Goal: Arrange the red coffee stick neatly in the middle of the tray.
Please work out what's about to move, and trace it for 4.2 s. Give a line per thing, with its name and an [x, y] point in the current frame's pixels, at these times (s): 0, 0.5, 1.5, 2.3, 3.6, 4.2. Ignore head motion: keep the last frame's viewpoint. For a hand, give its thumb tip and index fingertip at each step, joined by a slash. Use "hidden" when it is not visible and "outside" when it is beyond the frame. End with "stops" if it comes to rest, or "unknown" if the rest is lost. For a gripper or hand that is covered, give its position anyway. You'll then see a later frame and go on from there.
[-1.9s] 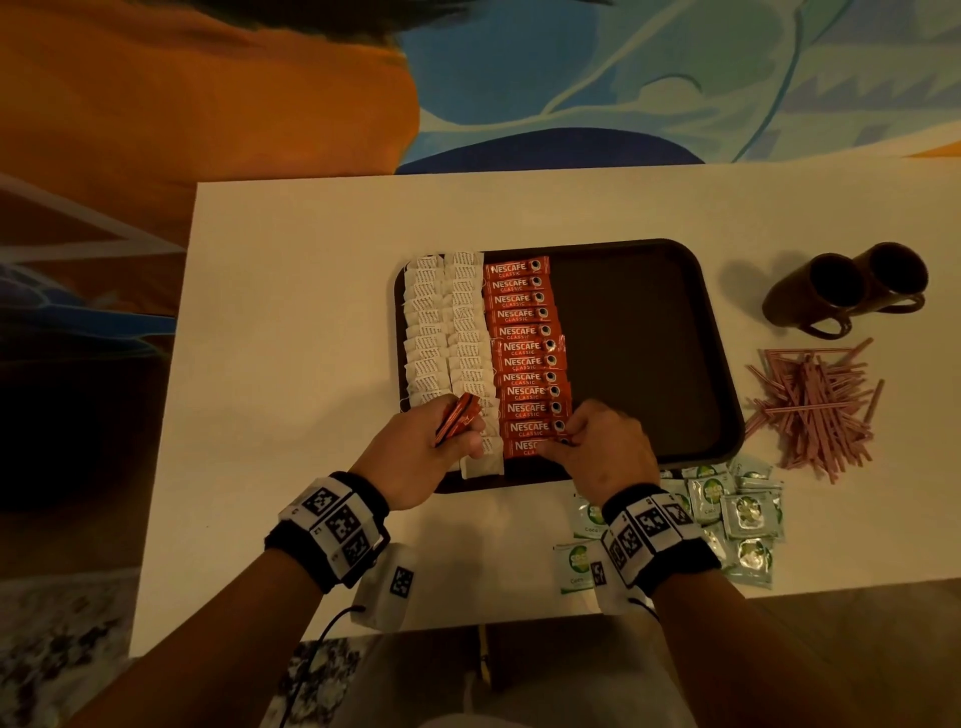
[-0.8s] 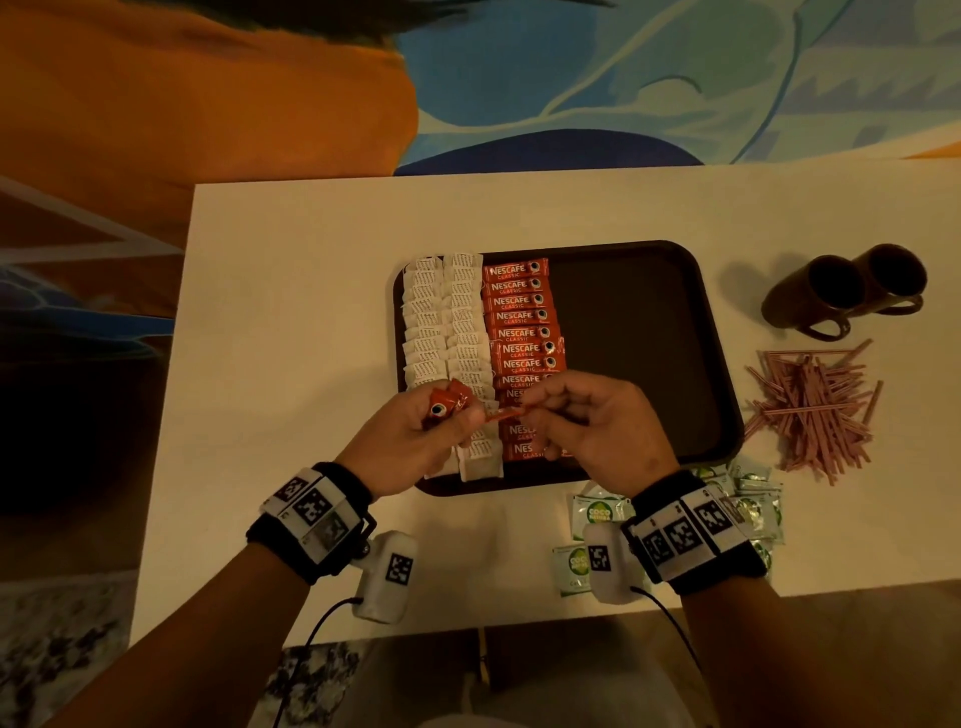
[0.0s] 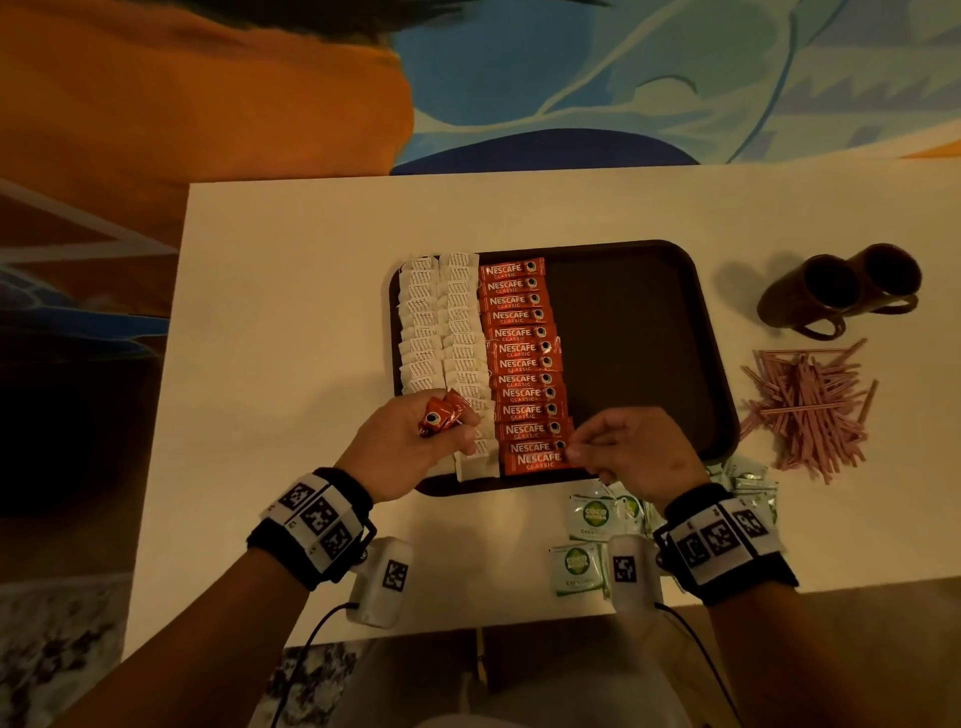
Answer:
red Nescafe coffee stick: hidden hidden hidden [500, 414] [535, 439] hidden
red Nescafe coffee stick bunch: [443, 414] [446, 418] [464, 414] [464, 420] [452, 413] [506, 418]
left hand: [472, 427]/[474, 424] [475, 431]/[479, 430] [476, 427]/[492, 421] [488, 420]/[497, 433] [480, 408]/[482, 419] [512, 425]/[514, 450]
right hand: [567, 453]/[573, 444] [549, 451]/[578, 436] [528, 444]/[542, 440] [525, 394]/[528, 396] [563, 421]/[585, 438] [518, 415]/[522, 407]

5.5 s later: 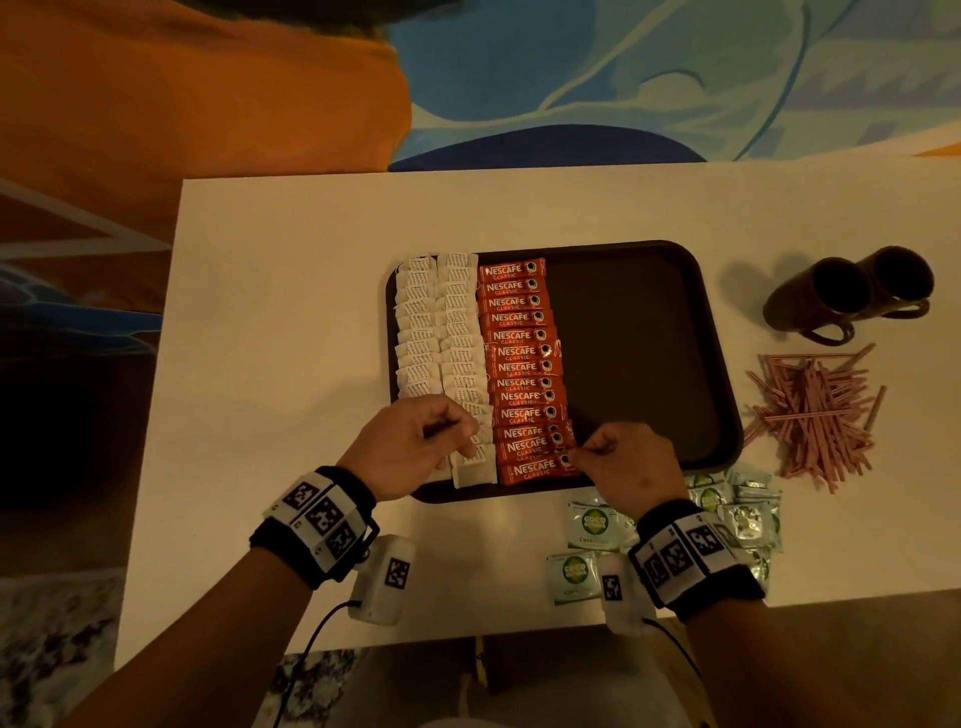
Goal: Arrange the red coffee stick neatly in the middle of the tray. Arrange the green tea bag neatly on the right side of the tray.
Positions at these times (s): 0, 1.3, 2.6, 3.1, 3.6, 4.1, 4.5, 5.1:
green tea bag: hidden hidden [555, 462] [589, 395] [597, 364] [591, 299] [581, 284] [577, 279]
green tea bag: hidden [634, 578] [618, 480] [664, 407] [655, 362] [631, 301] [616, 286] [610, 278]
left hand: [469, 425]/[476, 432] [605, 536]/[607, 511] [552, 453]/[550, 436] [587, 387]/[584, 375] [592, 353]/[594, 346] [586, 290]/[588, 284] [578, 277]/[579, 263] [565, 296]/[575, 288]
right hand: [568, 449]/[581, 459] [633, 583]/[633, 560] [632, 483]/[632, 470] [685, 405]/[677, 389] [666, 355]/[663, 343] [637, 290]/[634, 284] [629, 269]/[626, 258] [622, 289]/[614, 283]

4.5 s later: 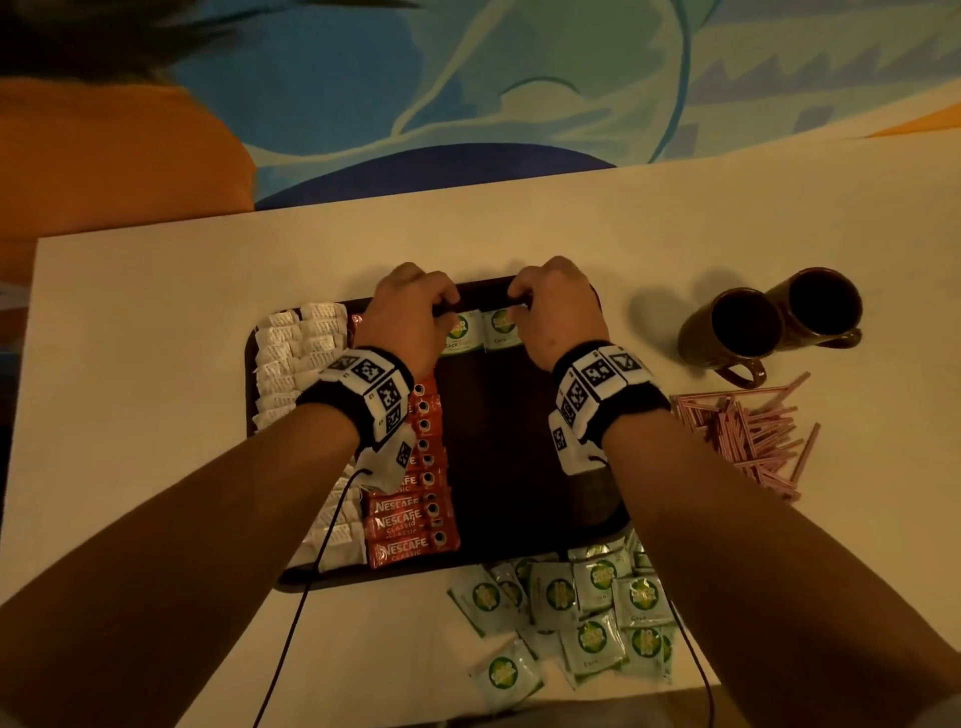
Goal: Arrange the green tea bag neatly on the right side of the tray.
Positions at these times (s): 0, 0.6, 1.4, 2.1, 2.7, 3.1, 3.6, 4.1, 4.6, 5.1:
green tea bag: [483, 599] [483, 599] [483, 599] [483, 599] [485, 599] [487, 590] [471, 608] [440, 573] [454, 463] [457, 377]
green tea bag: [506, 675] [506, 675] [506, 675] [506, 675] [499, 683] [495, 672] [494, 679] [487, 633] [535, 476] [532, 370]
left hand: [454, 322]/[455, 307] [445, 343]/[458, 332] [437, 331]/[458, 321] [369, 415]/[381, 399] [467, 622]/[496, 587] [465, 608]/[499, 577] [465, 616]/[470, 594] [438, 574]/[433, 570] [443, 457]/[445, 441] [448, 366]/[448, 357]
right hand: [515, 308]/[513, 294] [511, 330]/[504, 322] [502, 321]/[499, 312] [534, 438]/[524, 418] [494, 701]/[475, 651] [485, 680]/[469, 626] [483, 693]/[479, 636] [493, 629]/[494, 627] [535, 479]/[534, 457] [529, 368]/[530, 349]

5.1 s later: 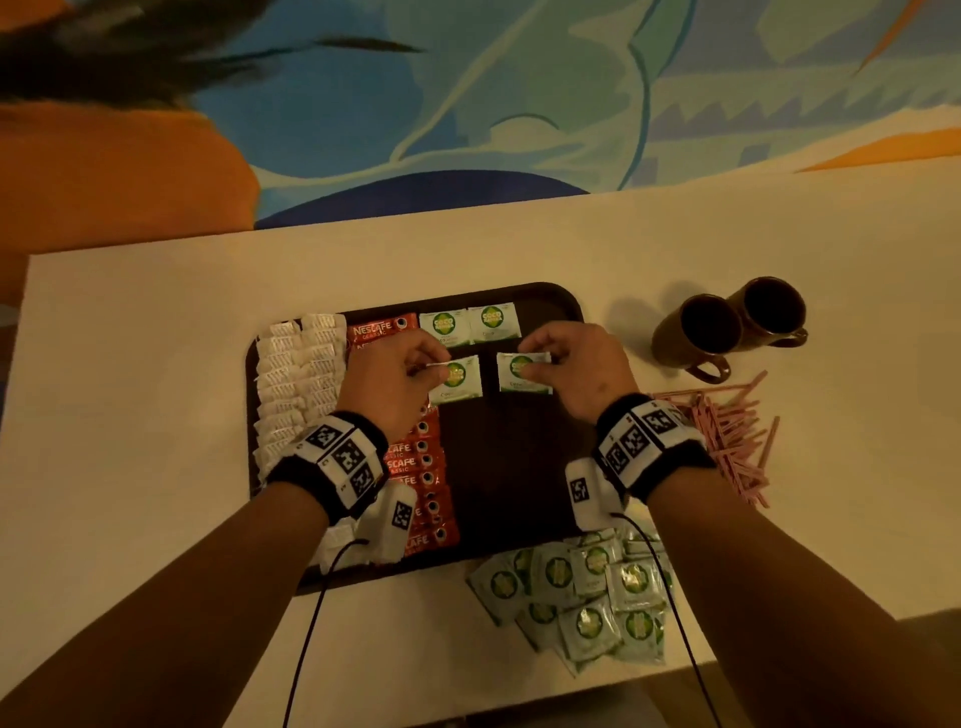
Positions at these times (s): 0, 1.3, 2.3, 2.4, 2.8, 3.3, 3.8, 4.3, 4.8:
green tea bag: [455, 378] [453, 348] stops
green tea bag: [524, 371] [497, 342] stops
green tea bag: [502, 585] [502, 585] [502, 585] [502, 585] [504, 587] [501, 589] [492, 598] [495, 595] [472, 484]
green tea bag: hidden hidden hidden hidden hidden [589, 630] [595, 631] [651, 615] [598, 484]
left hand: [447, 368]/[447, 359] [444, 337]/[438, 327] [488, 454]/[487, 437] [507, 508]/[511, 487] [505, 611]/[528, 565] [498, 612]/[515, 570] [492, 613]/[505, 584] [502, 594]/[503, 583] [469, 483]/[474, 466]
right hand: [521, 369]/[522, 352] [499, 333]/[517, 313] [584, 483]/[594, 471] [584, 527]/[593, 515] [573, 609]/[593, 569] [573, 648]/[601, 593] [571, 647]/[598, 604] [633, 622]/[651, 619] [600, 490]/[599, 458]

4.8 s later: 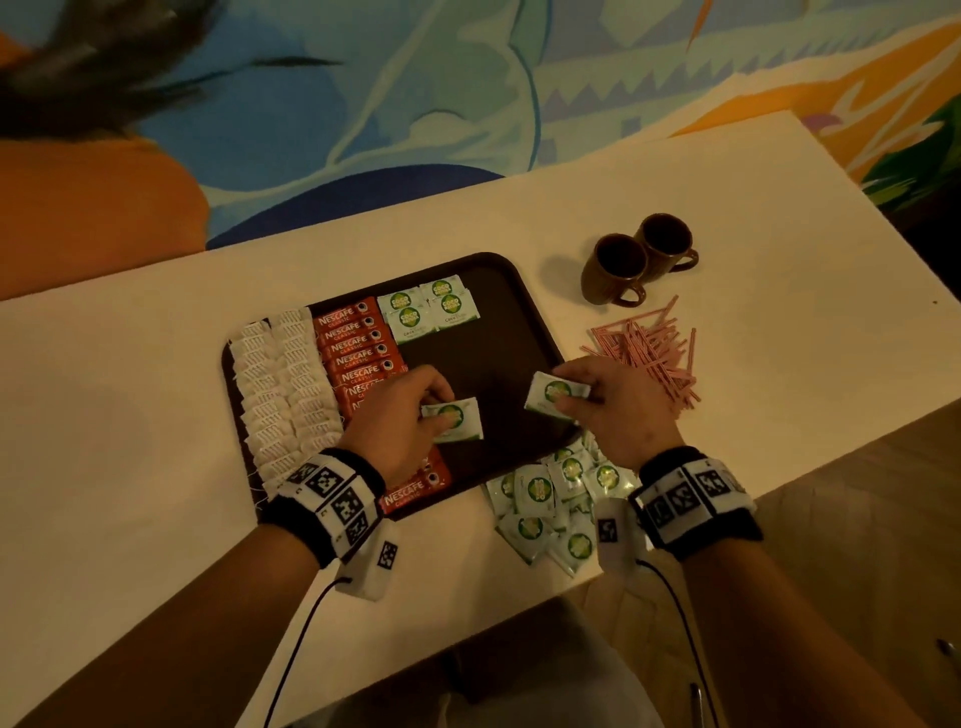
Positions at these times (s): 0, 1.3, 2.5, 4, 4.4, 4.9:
green tea bag: [452, 419] [424, 340] [419, 341] stops
green tea bag: [557, 395] [464, 328] stops
green tea bag: [536, 491] [536, 491] [536, 491] [545, 485] [576, 477] [570, 463]
left hand: [450, 417]/[451, 399] [417, 336]/[409, 324] [410, 338]/[403, 327] [567, 493]/[562, 461] [585, 488]/[572, 454] [577, 469]/[569, 449]
right hand: [559, 399]/[553, 373] [466, 324]/[479, 301] [463, 325]/[478, 300] [630, 515]/[655, 497] [603, 483]/[636, 465] [639, 465]/[647, 461]

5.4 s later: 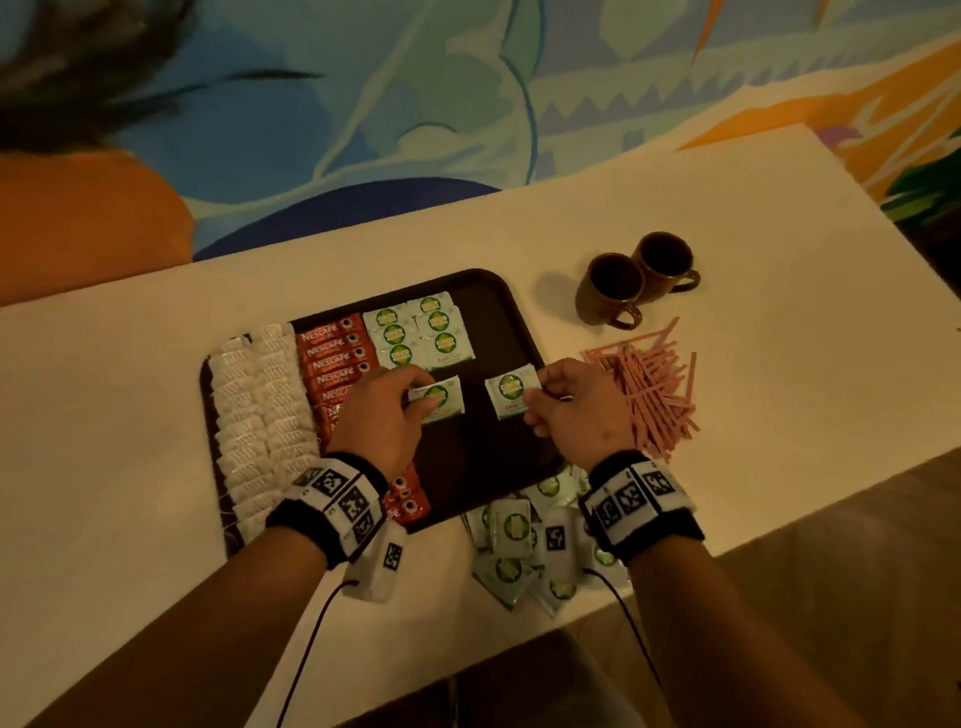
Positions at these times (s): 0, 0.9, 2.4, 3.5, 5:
green tea bag: [437, 399] [413, 381] stops
green tea bag: [512, 390] [458, 365] stops
green tea bag: hidden [512, 527] [512, 527] [519, 530] [429, 415]
green tea bag: hidden hidden hidden [605, 552] [489, 413]
left hand: [434, 397]/[432, 382] [407, 375]/[398, 363] [402, 367]/[391, 361] [512, 542]/[543, 505] [426, 413]/[423, 403]
right hand: [526, 394]/[532, 389] [470, 355]/[485, 362] [471, 354]/[492, 363] [588, 558]/[621, 533] [494, 412]/[498, 397]

